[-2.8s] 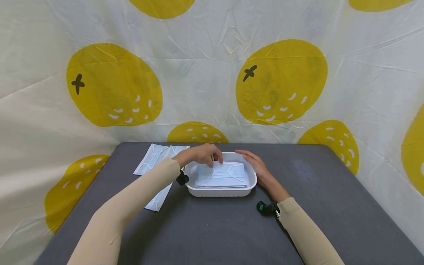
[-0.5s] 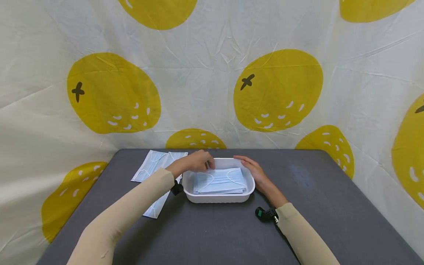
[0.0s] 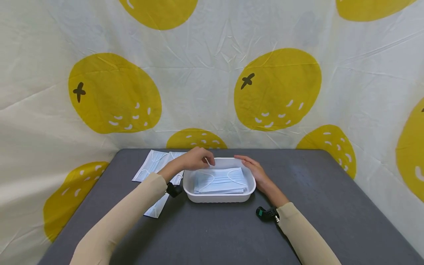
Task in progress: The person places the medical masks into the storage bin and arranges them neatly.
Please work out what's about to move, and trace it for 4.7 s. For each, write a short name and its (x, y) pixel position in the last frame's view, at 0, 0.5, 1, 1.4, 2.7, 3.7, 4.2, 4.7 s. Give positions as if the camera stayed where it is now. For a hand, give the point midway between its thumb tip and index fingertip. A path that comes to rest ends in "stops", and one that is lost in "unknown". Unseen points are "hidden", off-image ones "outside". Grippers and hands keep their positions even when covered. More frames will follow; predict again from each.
left hand: (215, 166) (207, 160) (186, 157) (177, 163) (153, 164) (145, 169) (143, 167) (140, 169)

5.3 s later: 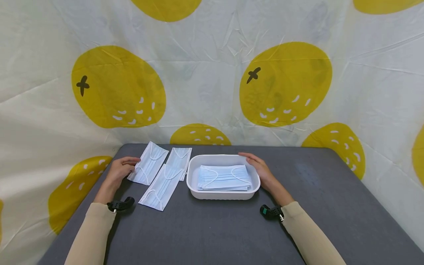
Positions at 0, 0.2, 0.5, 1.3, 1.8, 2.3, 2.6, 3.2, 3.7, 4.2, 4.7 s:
light blue medical mask: (148, 163) (148, 164) (147, 165) (146, 166) (145, 164) (145, 162) (144, 160) (144, 157) (144, 154) (146, 152) (149, 150)
left hand: (140, 165) (140, 167) (142, 166) (144, 167) (142, 166) (141, 165) (141, 163) (141, 161) (141, 158) (142, 156) (145, 153)

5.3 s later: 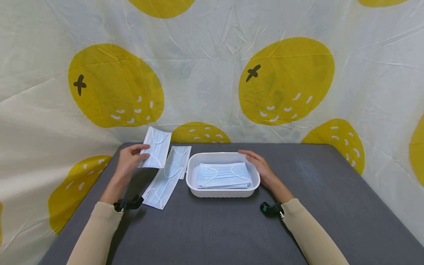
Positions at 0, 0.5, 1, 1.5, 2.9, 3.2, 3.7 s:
light blue medical mask: (155, 147) (164, 148) (178, 150) (193, 151) (221, 168) (223, 170) hidden
left hand: (152, 151) (161, 151) (175, 152) (190, 152) (221, 161) (224, 163) unknown

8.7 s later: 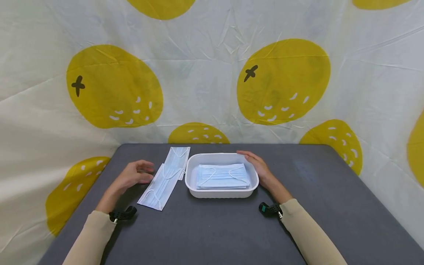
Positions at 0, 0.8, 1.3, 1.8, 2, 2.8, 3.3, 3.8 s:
left hand: (157, 172) (157, 179) (158, 177) (157, 177) (157, 176) (156, 175) (158, 174) (160, 180)

